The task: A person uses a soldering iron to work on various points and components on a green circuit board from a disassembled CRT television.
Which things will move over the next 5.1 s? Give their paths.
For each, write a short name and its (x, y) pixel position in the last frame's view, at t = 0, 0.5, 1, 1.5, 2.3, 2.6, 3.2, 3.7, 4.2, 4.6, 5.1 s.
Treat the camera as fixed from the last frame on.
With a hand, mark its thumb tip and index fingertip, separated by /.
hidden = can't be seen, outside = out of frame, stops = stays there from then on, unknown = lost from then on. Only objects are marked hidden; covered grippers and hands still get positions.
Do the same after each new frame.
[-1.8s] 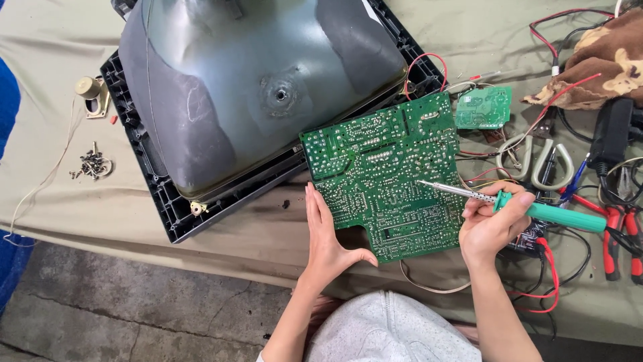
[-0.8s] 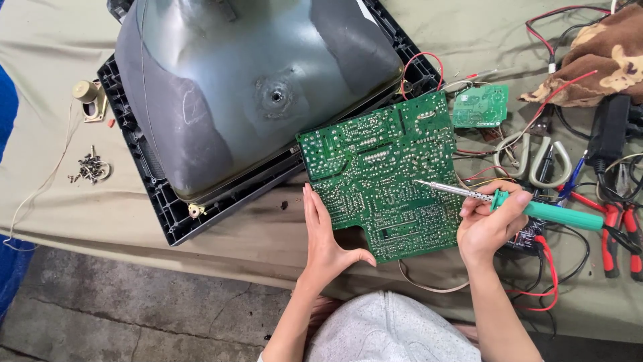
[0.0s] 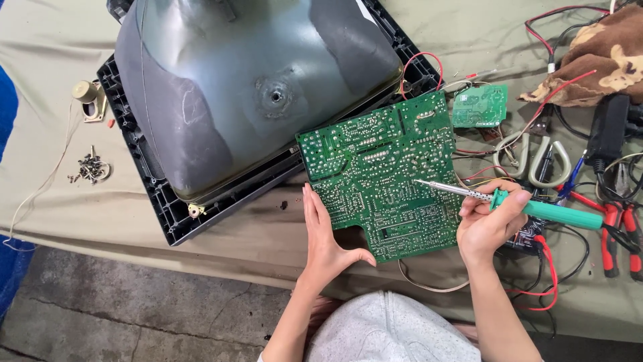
green-handled soldering iron: (507, 202) (509, 201) (508, 201) (508, 202) (503, 202) (496, 208) (476, 210) stops
left hand: (382, 259)/(313, 194) (382, 260)/(313, 194) (380, 257)/(299, 200) (376, 252)/(307, 192) (395, 261)/(356, 214) (400, 258)/(368, 216) stops
right hand: (526, 193)/(486, 193) (529, 194)/(489, 193) (527, 192)/(487, 193) (526, 193)/(488, 194) (519, 193)/(481, 196) (511, 200)/(473, 201) (479, 203)/(454, 202) (477, 203)/(452, 202) (479, 202)/(453, 200) stops

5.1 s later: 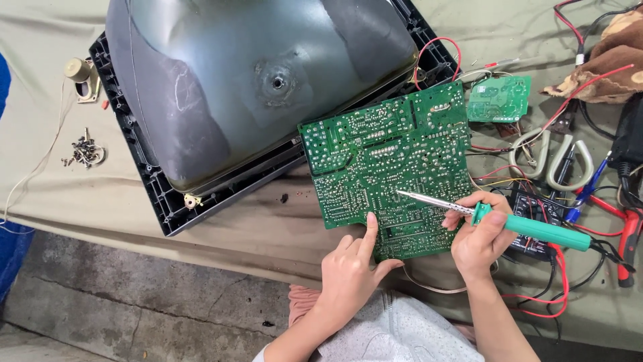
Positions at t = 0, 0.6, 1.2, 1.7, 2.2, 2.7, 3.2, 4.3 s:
green-handled soldering iron: (491, 215) (489, 216) (506, 113) (504, 105) (495, 109) stops
right hand: (496, 212)/(466, 203) (495, 212)/(464, 203) (523, 87)/(477, 113) (513, 80)/(474, 101) (502, 85)/(462, 105) stops

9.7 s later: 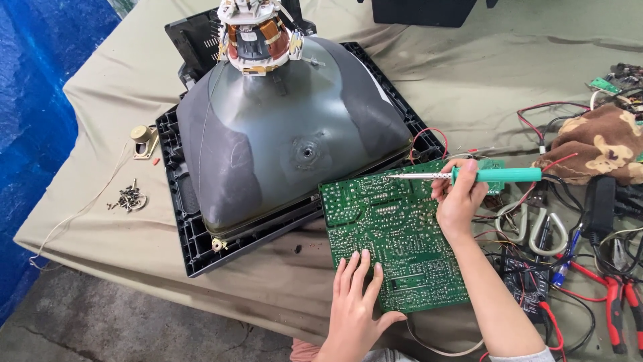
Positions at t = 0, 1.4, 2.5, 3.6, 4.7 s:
right hand: (471, 161)/(443, 173) (470, 160)/(442, 174) (470, 161)/(443, 174) (470, 162)/(443, 173) (484, 163)/(453, 172)

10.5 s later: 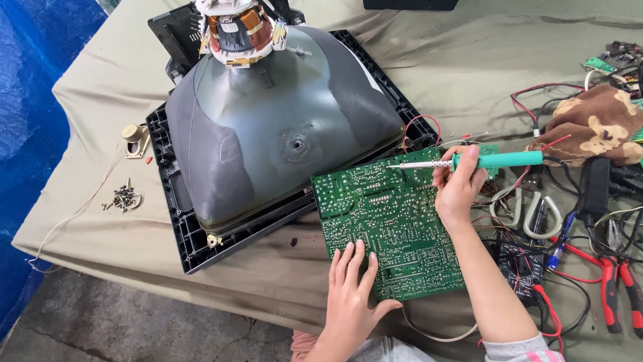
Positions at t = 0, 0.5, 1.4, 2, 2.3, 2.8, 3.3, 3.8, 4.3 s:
green-handled soldering iron: (465, 162) (467, 161) (460, 162) (457, 163) (465, 165) (465, 166) (492, 169) (504, 236) (475, 218)
right hand: (475, 147)/(445, 159) (475, 147)/(447, 159) (468, 148)/(440, 159) (465, 149)/(437, 160) (476, 149)/(445, 163) (474, 149)/(443, 166) (493, 152)/(472, 167) (514, 220)/(487, 227) (479, 204)/(453, 209)

